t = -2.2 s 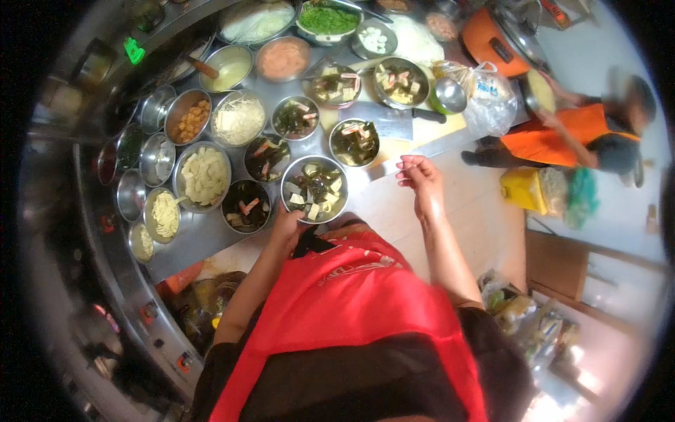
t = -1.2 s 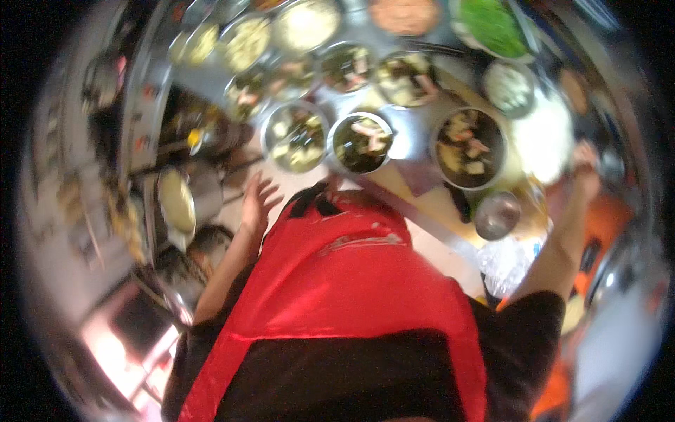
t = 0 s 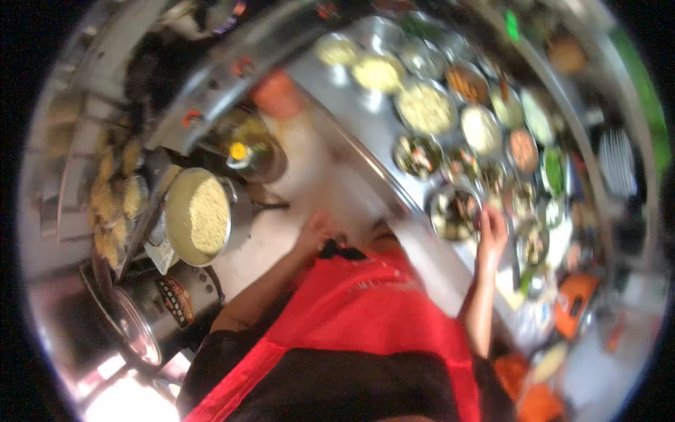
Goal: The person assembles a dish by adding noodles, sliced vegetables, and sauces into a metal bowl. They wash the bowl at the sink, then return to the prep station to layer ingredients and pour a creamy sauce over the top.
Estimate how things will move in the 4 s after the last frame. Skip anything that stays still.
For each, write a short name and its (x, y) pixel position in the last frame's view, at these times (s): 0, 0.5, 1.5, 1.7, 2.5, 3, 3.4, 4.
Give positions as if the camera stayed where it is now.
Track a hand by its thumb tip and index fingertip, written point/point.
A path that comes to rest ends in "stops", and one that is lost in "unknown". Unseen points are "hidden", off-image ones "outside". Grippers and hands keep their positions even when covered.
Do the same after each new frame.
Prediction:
steel pot of white seasoning: hidden (71, 61) (71, 61) (71, 61) (69, 65) outside (369, 67) (413, 133)
long-handled metal spoon: hidden hidden hidden hidden hidden outside (458, 126) (415, 177)
left hand: (329, 226)/(330, 213) (289, 99)/(289, 80) unknown
right hand: (483, 211)/(482, 206) (404, 79)/(401, 76) outside outside unknown

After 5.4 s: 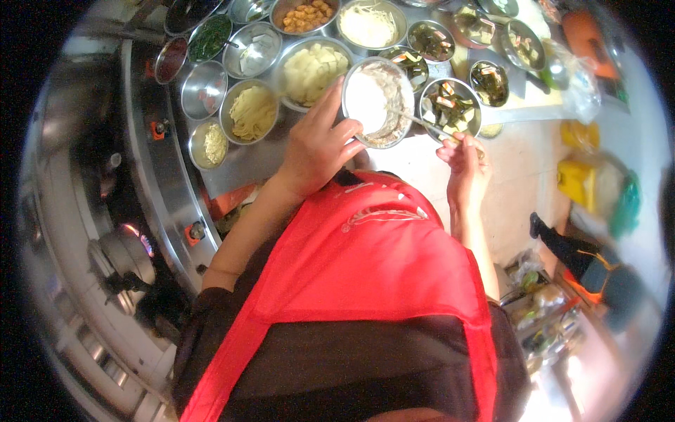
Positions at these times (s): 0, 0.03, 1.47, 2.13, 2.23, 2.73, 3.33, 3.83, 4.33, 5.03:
steel pot of white seasoning: (378, 102) (376, 102) (405, 103) (413, 60) (409, 65) (486, 70) (483, 76) (491, 59) (497, 59) (515, 60)
long-handled metal spoon: (427, 124) (426, 120) (479, 134) (477, 60) (481, 51) (507, 93) (527, 90) (518, 71) (523, 70) (548, 61)
left hand: (356, 142)/(353, 128) (357, 141)/(353, 126) (385, 138)/(384, 122) (413, 100)/(409, 85) (410, 103)/(406, 88) (485, 107)/(488, 94) (480, 111)/(485, 98) (493, 94)/(495, 78) (497, 90)/(501, 77) (514, 88)/(517, 76)
right hand: (470, 139)/(458, 136) (473, 138)/(461, 134) (502, 175)/(497, 163) (522, 79)/(510, 74) (512, 69)/(503, 63) (540, 101)/(530, 98) (558, 109)/(551, 102) (554, 84)/(543, 80) (552, 88)/(544, 82) (579, 89)/(571, 84)

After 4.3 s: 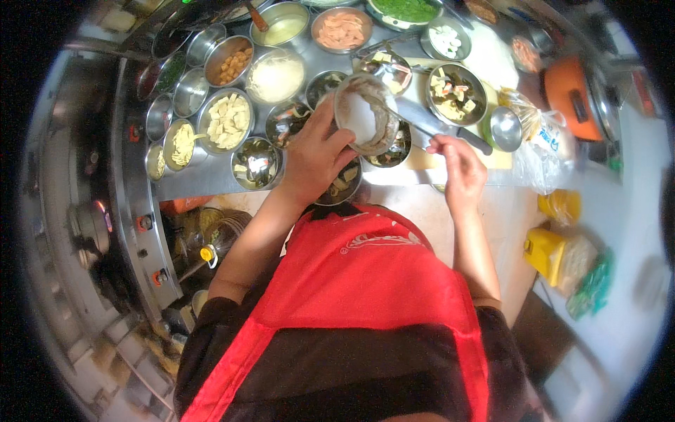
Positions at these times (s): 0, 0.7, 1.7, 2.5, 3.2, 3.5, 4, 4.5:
steel pot of white seasoning: (366, 114) (400, 113) (161, 288) (115, 342) (78, 332) (81, 336) (81, 336) hidden
steel pot of yellow seasoning: hidden hidden hidden (63, 311) (63, 311) (64, 309) (67, 310) (163, 212)
long-handled metal spoon: (411, 124) (484, 113) hidden (100, 248) (85, 200) (84, 215) (95, 214) (192, 204)
left hand: (352, 151)/(348, 137) (384, 147)/(382, 133) (183, 300)/(176, 296) (123, 349)/(123, 357) (70, 324)/(69, 328) (67, 307)/(69, 312) (84, 311)/(82, 314) (173, 248)/(163, 244)
right hand: (446, 147)/(439, 139) (519, 149)/(511, 142) (152, 183)/(153, 182) (84, 221)/(87, 225) (76, 180)/(77, 184) (75, 196)/(79, 197) (95, 183)/(97, 187) (233, 205)/(227, 198)

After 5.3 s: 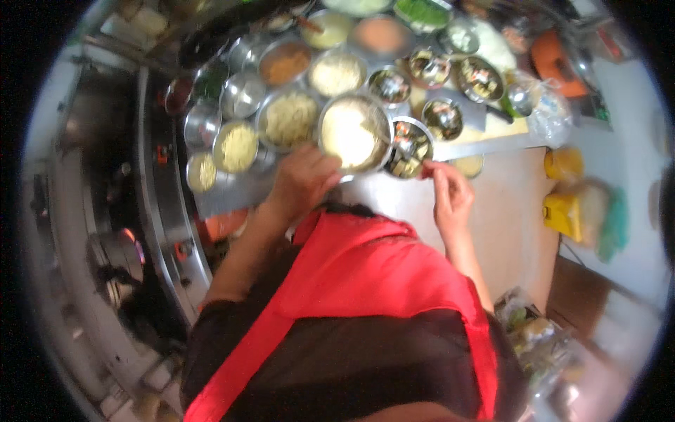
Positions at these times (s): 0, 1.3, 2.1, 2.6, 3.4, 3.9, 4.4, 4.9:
steel pot of yellow seasoning: (354, 133) (311, 143) (325, 134) (362, 139) (358, 138) (394, 140) (416, 127) (410, 118)
long-handled metal spoon: (401, 151) (372, 161) (398, 136) (406, 160) (438, 155) (432, 166) (473, 127) (449, 124)
left hand: (336, 178)/(335, 166) (304, 179)/(298, 171) (316, 168)/(310, 158) (345, 173)/(342, 162) (342, 170)/(339, 160) (373, 170)/(374, 156) (405, 157)/(403, 147) (412, 151)/(407, 142)
right hand: (436, 171)/(429, 165) (387, 162)/(381, 161) (427, 143)/(418, 136) (444, 172)/(432, 168) (471, 183)/(463, 175) (470, 190)/(460, 185) (508, 151)/(500, 144) (484, 124)/(473, 124)

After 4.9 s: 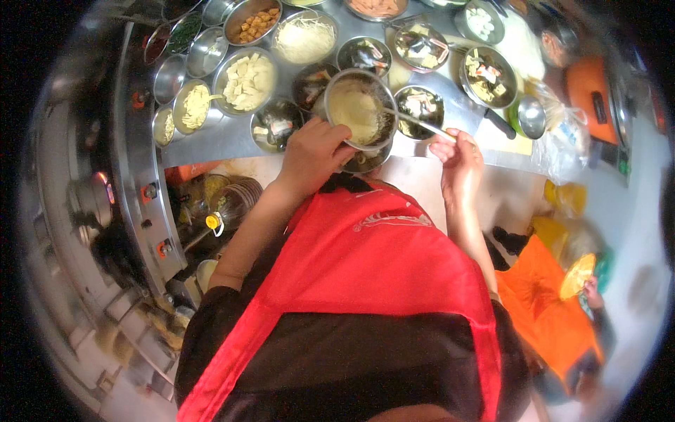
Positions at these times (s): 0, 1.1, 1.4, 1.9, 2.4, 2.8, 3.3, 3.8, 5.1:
steel pot of yellow seasoning: (361, 109) (378, 82) (384, 80) (427, 85) (433, 99) (340, 118) (121, 234) (69, 294) hidden
steel pot of white seasoning: hidden hidden hidden hidden hidden hidden (52, 288) (52, 288) (78, 287)
long-handled metal spoon: (419, 122) (440, 96) (466, 65) (456, 118) (517, 115) (384, 80) (162, 104) (96, 115) (116, 139)
left hand: (351, 150)/(345, 139) (367, 122)/(361, 108) (374, 119)/(367, 105) (403, 127)/(406, 112) (413, 139)/(414, 124) (334, 162)/(327, 149) (145, 247)/(138, 249) (71, 296)/(74, 301) (98, 278)/(91, 285)
right hand: (464, 135)/(451, 131) (483, 117)/(471, 111) (502, 101)/(496, 92) (498, 141)/(485, 134) (543, 148)/(536, 140) (527, 122)/(520, 110) (180, 91)/(190, 77) (100, 95)/(103, 93) (116, 119)/(119, 121)

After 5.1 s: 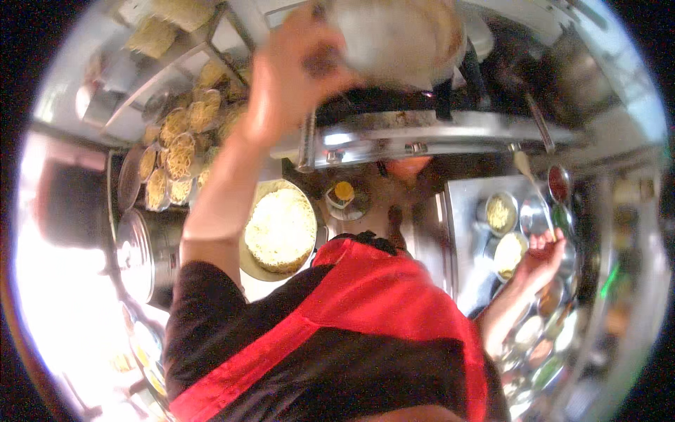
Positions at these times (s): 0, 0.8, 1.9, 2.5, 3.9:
steel pot of white seasoning: (392, 37) (473, 340) (485, 380) (480, 393) (498, 389)
long-handled metal spoon: (536, 190) (465, 349) (473, 378) (464, 384) (484, 384)
left hand: (352, 76)/(337, 47) (431, 322)/(445, 316) (449, 359)/(462, 357) (448, 371)/(462, 369) (463, 370)/(476, 367)
right hand: (564, 244)/(557, 230) (474, 382)/(473, 374) (475, 404)/(474, 397) (460, 411)/(459, 403) (480, 408)/(479, 400)

